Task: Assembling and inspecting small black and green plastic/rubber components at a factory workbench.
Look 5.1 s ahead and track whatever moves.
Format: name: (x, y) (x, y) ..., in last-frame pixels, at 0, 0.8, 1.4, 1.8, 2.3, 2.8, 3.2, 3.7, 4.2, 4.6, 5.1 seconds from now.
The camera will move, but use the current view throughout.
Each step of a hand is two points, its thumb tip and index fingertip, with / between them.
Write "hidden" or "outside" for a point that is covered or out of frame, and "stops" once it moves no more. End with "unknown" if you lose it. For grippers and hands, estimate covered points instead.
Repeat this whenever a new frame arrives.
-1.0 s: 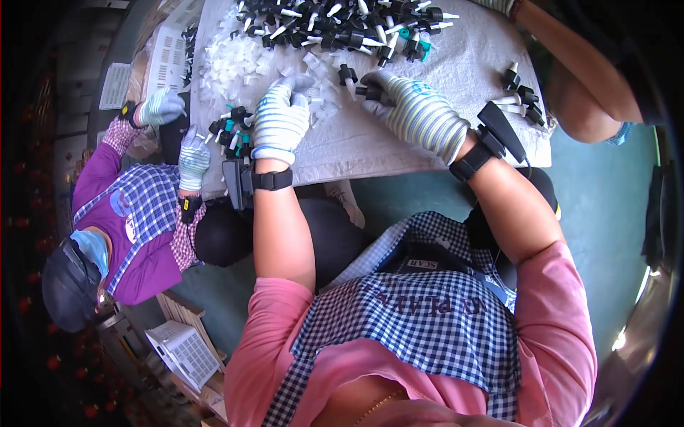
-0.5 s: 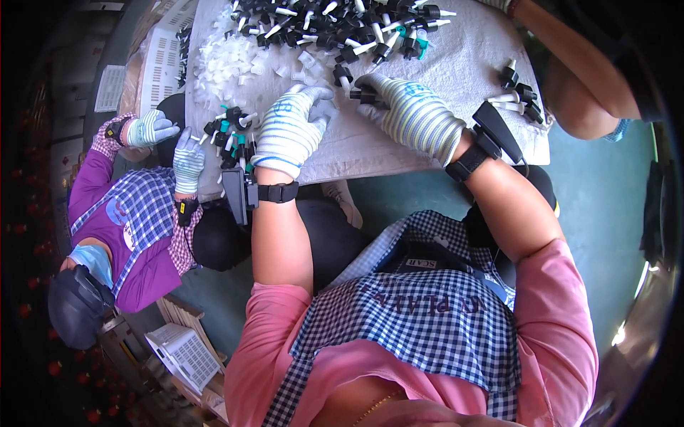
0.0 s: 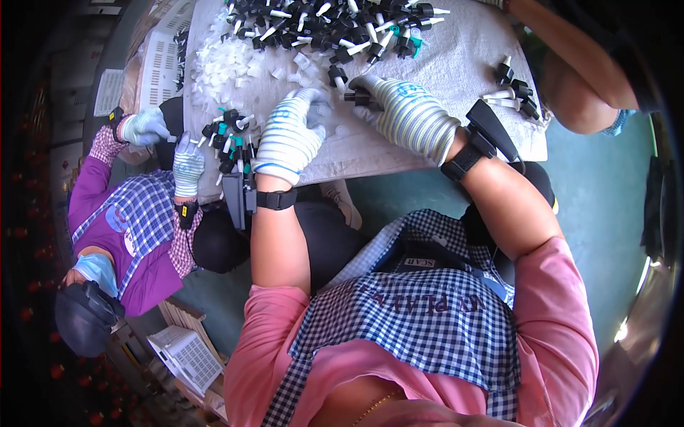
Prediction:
black pump head with white stem: (360, 97) (345, 82) (341, 85) (341, 85) (339, 110) hidden hidden hidden (351, 96) (404, 79) (424, 91)
clear plastic cap: hidden (330, 84) (324, 95) (320, 102) (314, 111) hidden hidden hidden (333, 84) (385, 78) (406, 94)
left hand: (317, 126)/(315, 95) (331, 88)/(330, 71) (321, 78)/(321, 64) (319, 76)/(321, 65) (272, 71)/(306, 65) (392, 97)/(372, 89) (396, 100)/(373, 96) (382, 93)/(363, 90) (280, 64)/(313, 62) (314, 97)/(315, 85) (351, 84)/(334, 62)
right hand: (366, 108)/(357, 88) (340, 92)/(340, 84) (341, 102)/(340, 95) (339, 101)/(339, 98) (339, 132)/(335, 105) (351, 132)/(351, 126) (351, 128)/(352, 115) (346, 131)/(347, 123) (333, 118)/(336, 101) (407, 93)/(402, 69) (425, 94)/(414, 75)

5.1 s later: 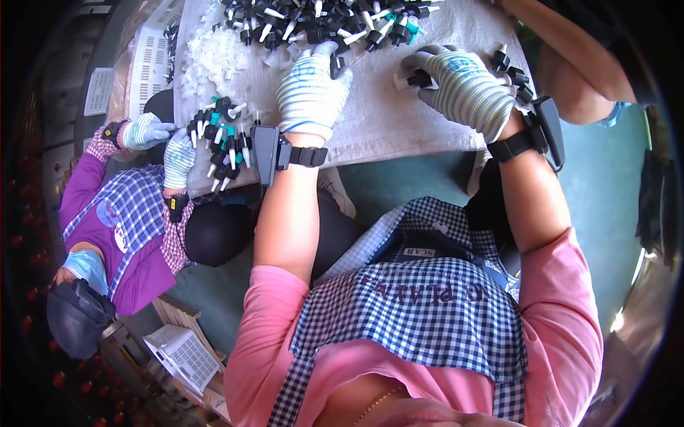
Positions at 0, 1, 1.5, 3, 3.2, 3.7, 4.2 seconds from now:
black pump head with white stem: (336, 65) (350, 79) (352, 91) (357, 99) (351, 105) (340, 128) hidden
clear plastic cap: (401, 81) (434, 77) stops
left hand: (346, 70)/(329, 49) (340, 120)/(334, 95) (335, 85)/(333, 69) (314, 74)/(336, 61) (312, 80)/(328, 67) (305, 63)/(347, 78) (391, 101)/(375, 94)
right hand: (421, 80)/(410, 61) (343, 96)/(352, 86) (347, 106)/(346, 84) (347, 113)/(350, 89) (349, 118)/(352, 92) (342, 142)/(332, 117) (347, 148)/(344, 124)

